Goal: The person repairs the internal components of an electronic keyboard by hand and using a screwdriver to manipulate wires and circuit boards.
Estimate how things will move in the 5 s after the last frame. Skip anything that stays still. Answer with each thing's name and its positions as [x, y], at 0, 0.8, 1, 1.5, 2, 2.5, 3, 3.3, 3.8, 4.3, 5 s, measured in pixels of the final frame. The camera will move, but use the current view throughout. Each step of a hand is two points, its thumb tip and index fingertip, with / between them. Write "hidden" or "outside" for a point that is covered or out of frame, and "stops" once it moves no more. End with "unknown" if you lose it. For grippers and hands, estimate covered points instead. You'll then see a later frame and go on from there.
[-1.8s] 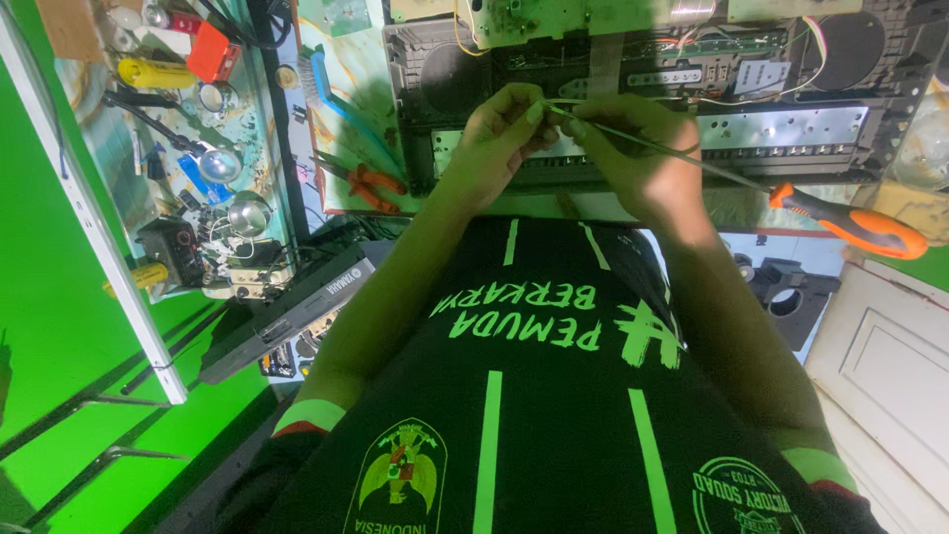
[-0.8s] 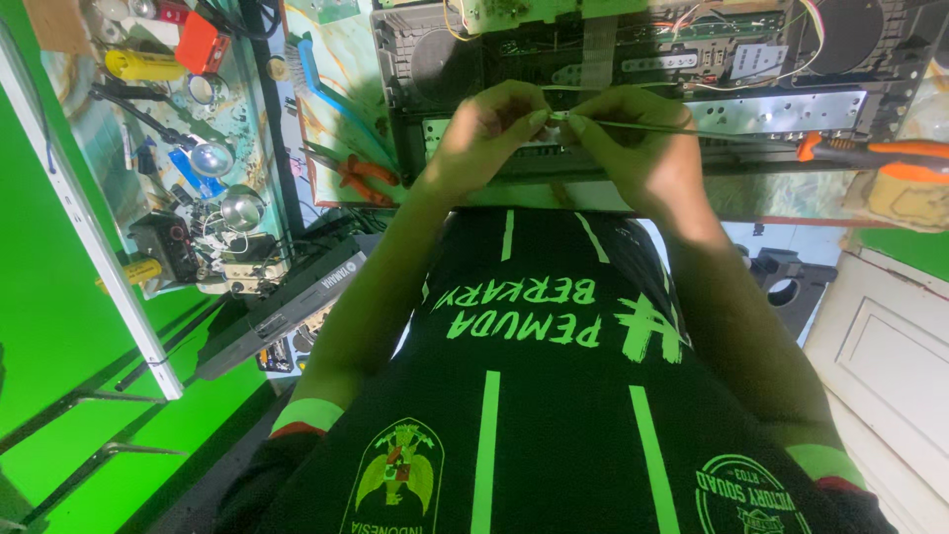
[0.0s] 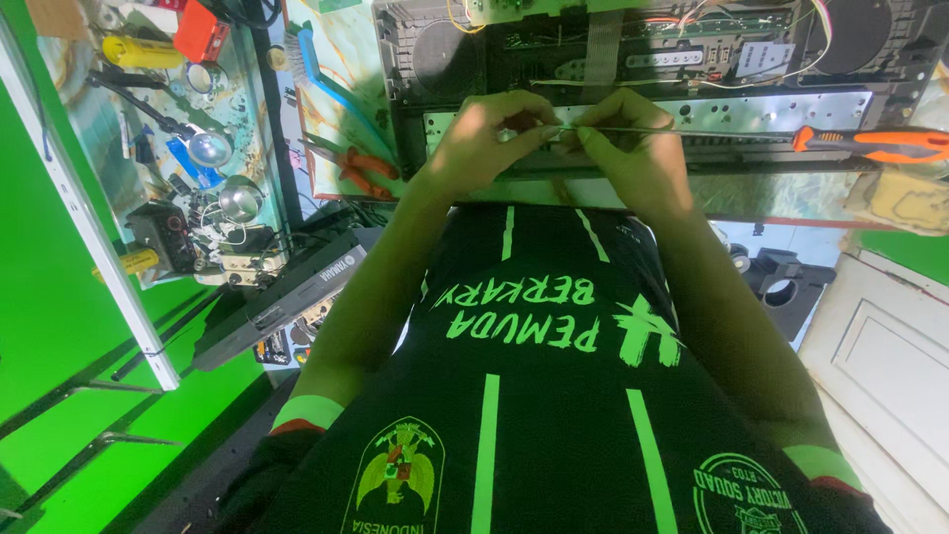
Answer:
long screwdriver with orange and black handle: [804, 139] [794, 143] [794, 144] [731, 140] [692, 143] [678, 162] [678, 153] [676, 158] [666, 160] [672, 175] [667, 177]
left hand: [549, 137]/[552, 121] [554, 131]/[557, 97] [548, 123]/[545, 81] [522, 85]/[532, 49] [532, 95]/[545, 60] [534, 97]/[554, 61] [533, 105]/[553, 67] [532, 109]/[556, 66] [534, 111]/[558, 56] [521, 113]/[556, 58] [523, 109]/[551, 55]
right hand: [582, 134]/[585, 126] [583, 126]/[589, 116] [588, 120]/[595, 111] [577, 85]/[581, 80] [580, 78]/[585, 75] [584, 80]/[586, 85] [581, 82]/[584, 89] [583, 83]/[586, 88] [578, 76]/[584, 81] [578, 84]/[591, 82] [572, 86]/[582, 80]

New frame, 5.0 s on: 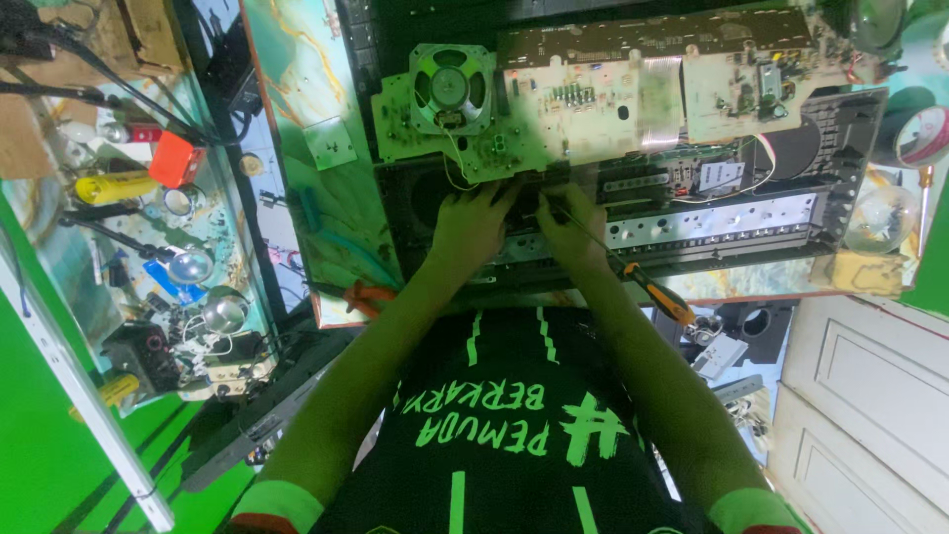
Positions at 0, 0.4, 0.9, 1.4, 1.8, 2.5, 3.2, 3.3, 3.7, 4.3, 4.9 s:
long screwdriver with orange and black handle: [633, 271] [632, 272] [630, 275] [627, 238] [610, 209] [597, 209] [570, 212] [566, 219] [555, 206] [551, 223] [554, 221]
left hand: [498, 220]/[518, 177] [502, 225]/[520, 178] [503, 229]/[523, 185] [503, 225]/[524, 186] [504, 226]/[523, 190] [498, 224]/[521, 185] [552, 235]/[531, 197] [562, 233]/[550, 198] [546, 217]/[559, 171] [545, 231]/[557, 176] [542, 228]/[560, 180]
right hand: [539, 200]/[547, 195] [541, 202]/[548, 194] [543, 205]/[549, 196] [543, 194]/[547, 189] [545, 191]/[544, 185] [541, 196]/[536, 186] [538, 201]/[534, 190] [535, 203]/[530, 192] [551, 201]/[545, 185] [551, 230]/[555, 207] [547, 235]/[555, 207]

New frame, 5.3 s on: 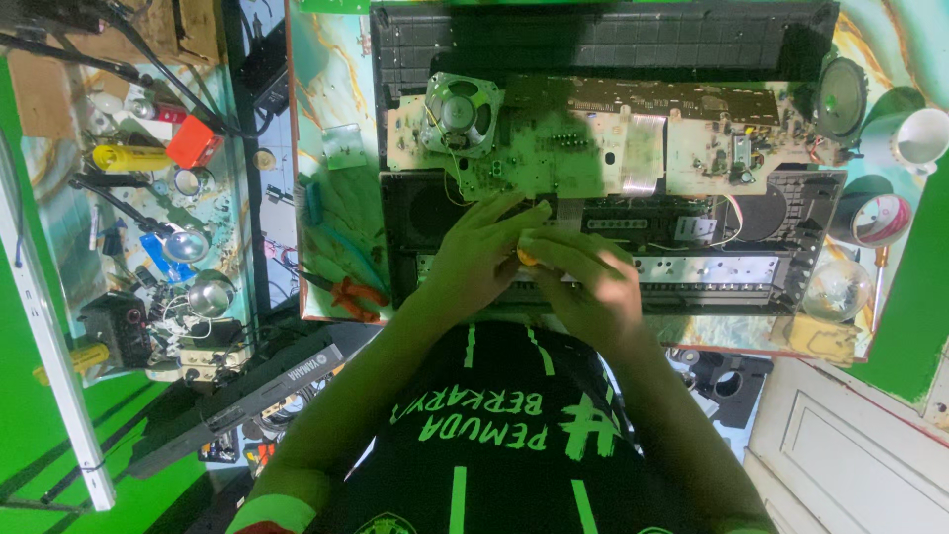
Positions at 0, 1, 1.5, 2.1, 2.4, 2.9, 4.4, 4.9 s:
long screwdriver with orange and black handle: [528, 255] [537, 239] [539, 230] [537, 234] [536, 237] [540, 236] [424, 233] [443, 226]
left hand: [522, 256]/[545, 210] [529, 242]/[540, 215] [528, 238]/[548, 205] [529, 237]/[544, 214] [535, 241]/[546, 220] [536, 243]/[547, 220] [431, 228]/[433, 224] [458, 241]/[458, 231]
right hand: [534, 265]/[536, 239] [558, 243]/[539, 217] [531, 239]/[548, 221] [532, 243]/[536, 217] [548, 240]/[537, 226] [551, 241]/[540, 221] [572, 272]/[571, 266] [556, 249]/[555, 240]

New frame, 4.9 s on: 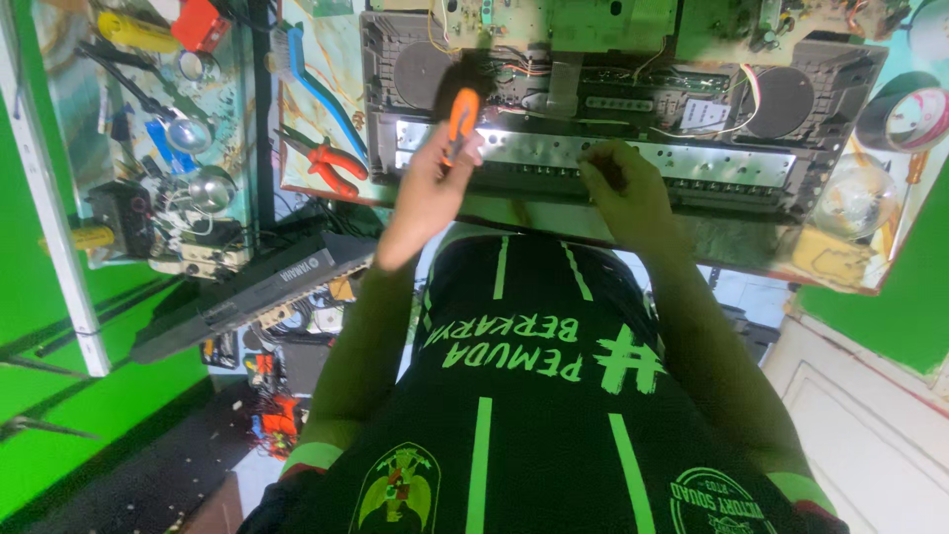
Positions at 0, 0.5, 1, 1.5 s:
long screwdriver with orange and black handle: [461, 126] [485, 141] [552, 101] [642, 108]
left hand: [475, 145]/[477, 135] [471, 130]/[480, 167] [574, 117]/[559, 132] [666, 117]/[657, 129]
right hand: [583, 169]/[584, 160] [585, 158]/[587, 145] [670, 132]/[670, 117] [786, 146]/[792, 141]

